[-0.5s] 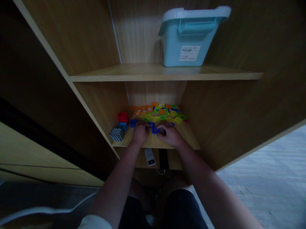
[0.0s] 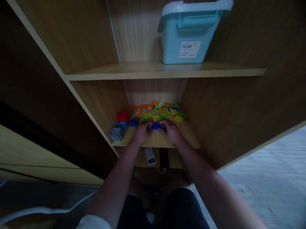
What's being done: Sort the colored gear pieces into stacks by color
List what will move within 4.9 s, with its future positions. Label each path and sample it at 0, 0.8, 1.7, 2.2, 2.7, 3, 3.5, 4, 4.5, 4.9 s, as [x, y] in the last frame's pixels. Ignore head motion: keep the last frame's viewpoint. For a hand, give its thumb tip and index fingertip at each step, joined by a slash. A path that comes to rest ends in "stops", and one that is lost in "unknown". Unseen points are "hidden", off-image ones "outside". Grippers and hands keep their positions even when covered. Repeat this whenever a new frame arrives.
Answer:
right hand: [159, 129]/[159, 125] [158, 130]/[156, 126] [166, 127]/[163, 126] [161, 129]/[161, 125] [160, 130]/[160, 128] [162, 127]/[162, 124] [159, 129]/[159, 125] [159, 129]/[158, 128] [168, 126]/[164, 125] [165, 127]/[163, 126]

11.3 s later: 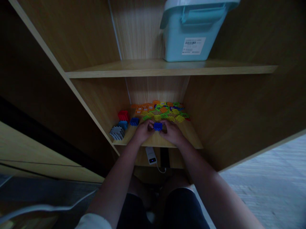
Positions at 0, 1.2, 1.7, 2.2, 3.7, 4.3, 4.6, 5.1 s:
stack of dark blue gear pieces: [158, 127] [158, 127] [158, 127] [158, 127] [131, 130] stops
left hand: [153, 130]/[154, 125] [153, 130]/[154, 125] [153, 130]/[154, 125] [153, 130]/[154, 125] [155, 206]/[156, 196] [156, 140]/[160, 135] [151, 127]/[152, 121] [155, 126]/[155, 121]
right hand: [161, 131]/[160, 123] [161, 131]/[160, 123] [161, 131]/[160, 123] [161, 131]/[160, 123] [141, 130]/[142, 125] [163, 121]/[163, 119] stops

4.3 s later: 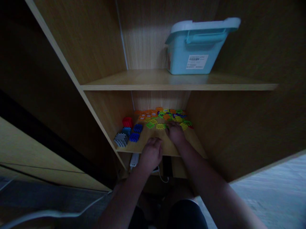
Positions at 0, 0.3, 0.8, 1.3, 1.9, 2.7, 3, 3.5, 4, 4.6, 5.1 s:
green gear piece: [151, 126] [151, 126] [151, 126] [151, 126] [151, 126] [161, 135] [159, 133] stops
green gear piece: hidden hidden [167, 127] [166, 127] [166, 127] [162, 131] [161, 131] [161, 131] [161, 131] hidden hidden
left hand: [159, 148]/[164, 143] [154, 134]/[155, 128] [159, 133]/[159, 128] [158, 133]/[157, 127] [154, 134]/[159, 133] [160, 137]/[161, 134] [159, 135]/[159, 134] [155, 135]/[158, 132] stops
right hand: [167, 128]/[166, 126] [167, 128]/[167, 128] [166, 128]/[165, 127] [164, 129]/[164, 126] [167, 124]/[166, 127] [164, 129]/[164, 130] [161, 133]/[161, 132] [163, 135]/[160, 131] [163, 135]/[160, 131] [177, 127]/[177, 125] [180, 127]/[181, 124]

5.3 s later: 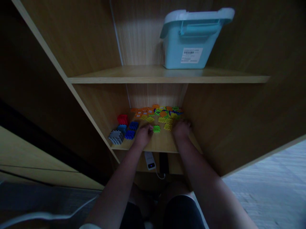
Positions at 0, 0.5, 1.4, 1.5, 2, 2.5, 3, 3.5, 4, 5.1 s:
right hand: [177, 123]/[179, 120] [177, 123]/[176, 125] [158, 129]/[161, 123] [158, 131]/[159, 125] [157, 131]/[157, 131] [157, 131]/[156, 131] [165, 122]/[164, 123] [175, 123]/[174, 123] [175, 124]/[175, 122] [158, 124]/[157, 124]

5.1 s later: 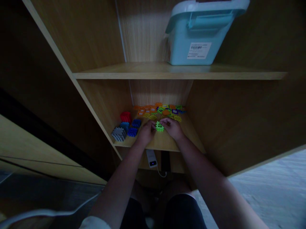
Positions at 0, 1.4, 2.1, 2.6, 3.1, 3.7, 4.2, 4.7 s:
right hand: [161, 122]/[160, 122] [159, 129]/[157, 128] [160, 125]/[159, 124] [173, 121]/[174, 122] [176, 124]/[174, 122] [166, 124]/[166, 122] [165, 125]/[168, 119] [166, 122]/[167, 118]

